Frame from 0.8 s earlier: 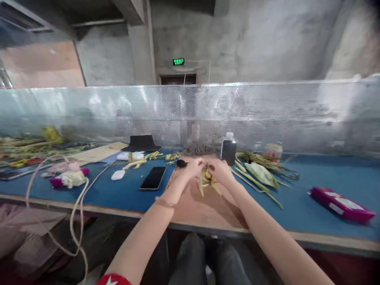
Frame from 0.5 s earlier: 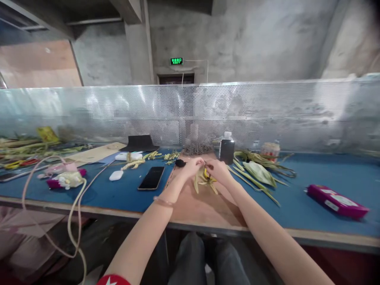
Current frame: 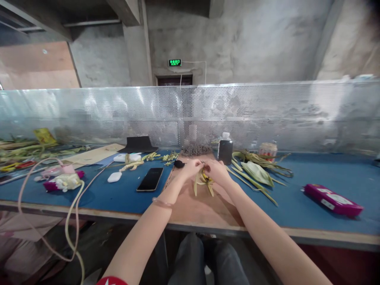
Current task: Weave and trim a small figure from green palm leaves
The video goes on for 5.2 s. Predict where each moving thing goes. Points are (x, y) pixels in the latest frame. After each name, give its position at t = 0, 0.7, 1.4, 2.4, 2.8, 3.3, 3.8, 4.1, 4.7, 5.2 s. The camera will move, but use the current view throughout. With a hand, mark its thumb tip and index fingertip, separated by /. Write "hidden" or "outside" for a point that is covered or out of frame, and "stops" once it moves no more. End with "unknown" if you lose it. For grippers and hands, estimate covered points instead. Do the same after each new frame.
pale green palm leaf strip: (195, 183) (196, 184) (200, 182) (201, 182) (202, 182) (202, 180) stops

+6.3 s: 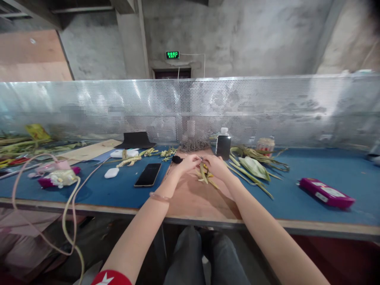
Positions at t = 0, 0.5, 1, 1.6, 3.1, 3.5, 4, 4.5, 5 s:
pale green palm leaf strip: (202, 171) (202, 169) (203, 168) (201, 166) (202, 167) (199, 167) (197, 166) (196, 166) (194, 164)

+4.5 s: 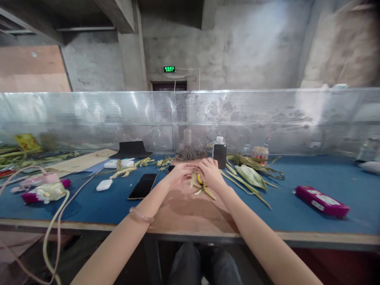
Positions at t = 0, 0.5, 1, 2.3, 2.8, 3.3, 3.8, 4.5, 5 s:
pale green palm leaf strip: (194, 177) (191, 175) (194, 169) (196, 164) (196, 165) (195, 168) (194, 169) (191, 171) (191, 171)

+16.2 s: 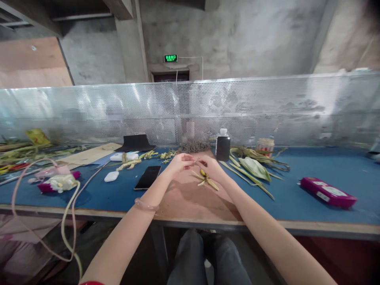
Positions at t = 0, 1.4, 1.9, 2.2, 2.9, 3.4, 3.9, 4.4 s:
star-shaped woven palm leaf figure: (206, 179) (206, 179) (207, 178) (209, 178) (199, 155) (199, 154) (198, 152) (198, 156)
left hand: (196, 163)/(192, 158) (196, 163)/(195, 160) (204, 177)/(205, 173) (209, 178)/(209, 174) (197, 156)/(194, 153) (197, 155)/(196, 154) (196, 153)/(195, 151) (196, 157)/(200, 156)
right hand: (197, 163)/(193, 163) (202, 160)/(199, 160) (209, 154)/(206, 154) (210, 153)/(207, 154) (208, 150)/(206, 151) (212, 150)/(208, 148) (207, 155)/(206, 153) (209, 157)/(207, 156)

